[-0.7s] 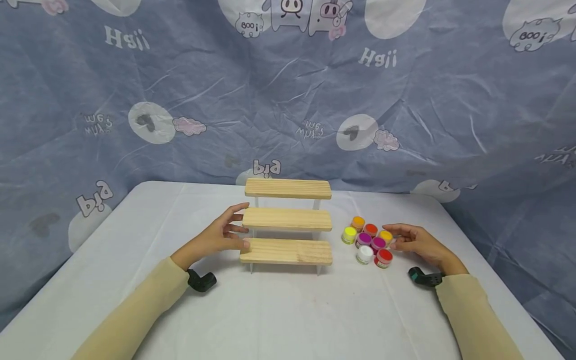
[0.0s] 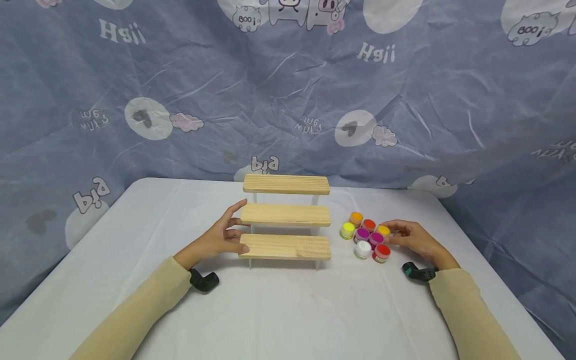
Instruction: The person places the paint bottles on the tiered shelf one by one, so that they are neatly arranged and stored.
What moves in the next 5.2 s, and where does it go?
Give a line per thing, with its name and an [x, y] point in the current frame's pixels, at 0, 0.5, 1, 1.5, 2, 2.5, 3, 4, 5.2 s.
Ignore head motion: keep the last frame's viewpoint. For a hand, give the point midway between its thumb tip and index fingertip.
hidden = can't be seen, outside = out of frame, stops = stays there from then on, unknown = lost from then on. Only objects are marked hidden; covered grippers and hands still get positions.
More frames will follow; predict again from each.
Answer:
golden yellow paint jar: [383, 234] [384, 230] [387, 223] [379, 220] [365, 214] [348, 210] [329, 201] [295, 179] [262, 175]
right hand: [388, 234] [389, 231] [392, 223] [385, 220] [371, 215] [354, 210] [336, 203] [301, 179] [268, 172]

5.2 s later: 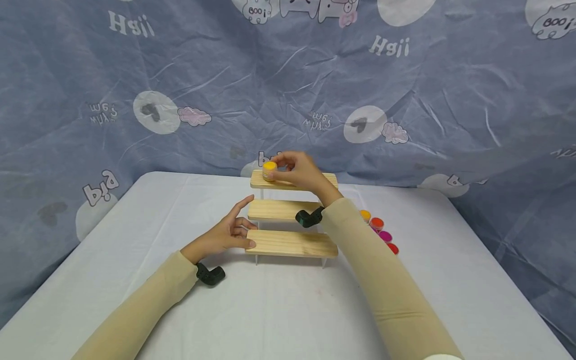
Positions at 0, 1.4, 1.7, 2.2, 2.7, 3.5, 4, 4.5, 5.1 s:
right hand: [276, 169] [290, 169] [299, 176] [321, 183] [351, 203] [404, 231] [402, 247] [400, 254] [400, 255]

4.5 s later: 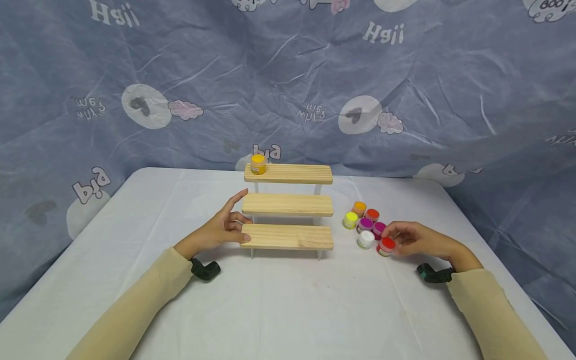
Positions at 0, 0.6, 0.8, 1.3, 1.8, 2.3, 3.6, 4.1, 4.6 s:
red paint jar: [386, 246] [388, 247] [392, 243] [390, 227] [368, 207] [338, 196] [292, 168] [283, 166] [279, 164]
right hand: [395, 246] [395, 247] [397, 242] [395, 228] [373, 208] [343, 197] [298, 166] [287, 165] [284, 162]

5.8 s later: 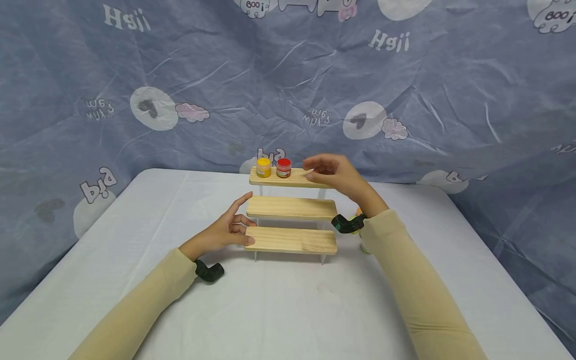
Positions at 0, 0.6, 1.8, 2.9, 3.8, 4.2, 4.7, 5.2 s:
magenta paint jar: [383, 234] [383, 234] [383, 234] [386, 239] [387, 231] [383, 219] [375, 209] [357, 200]
right hand: [312, 171] [341, 184] [397, 229] [392, 240] [394, 230] [390, 220] [384, 210] [364, 200]

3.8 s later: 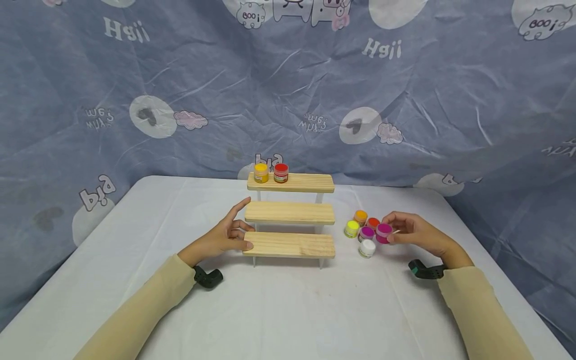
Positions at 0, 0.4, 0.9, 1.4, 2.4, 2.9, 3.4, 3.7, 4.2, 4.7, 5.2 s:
magenta paint jar: [383, 233] [378, 222] [371, 212] [353, 203] [314, 178] [303, 174] stops
right hand: [390, 233] [386, 223] [380, 213] [360, 203] [322, 178] [311, 173] [310, 171] [326, 173] [360, 194] [384, 212] [387, 221]

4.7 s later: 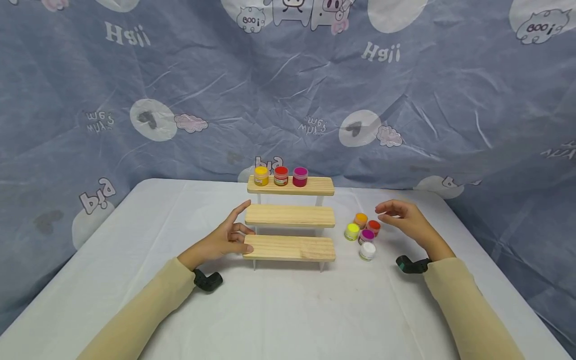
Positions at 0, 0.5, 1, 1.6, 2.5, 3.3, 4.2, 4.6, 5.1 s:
orange-red paint jar: [373, 228] [373, 228] [373, 227] [376, 228] [376, 212] [349, 191] [324, 179] [319, 178] [320, 177]
right hand: [384, 214] [387, 223] [381, 229] [382, 229] [382, 213] [356, 193] [332, 178] stops

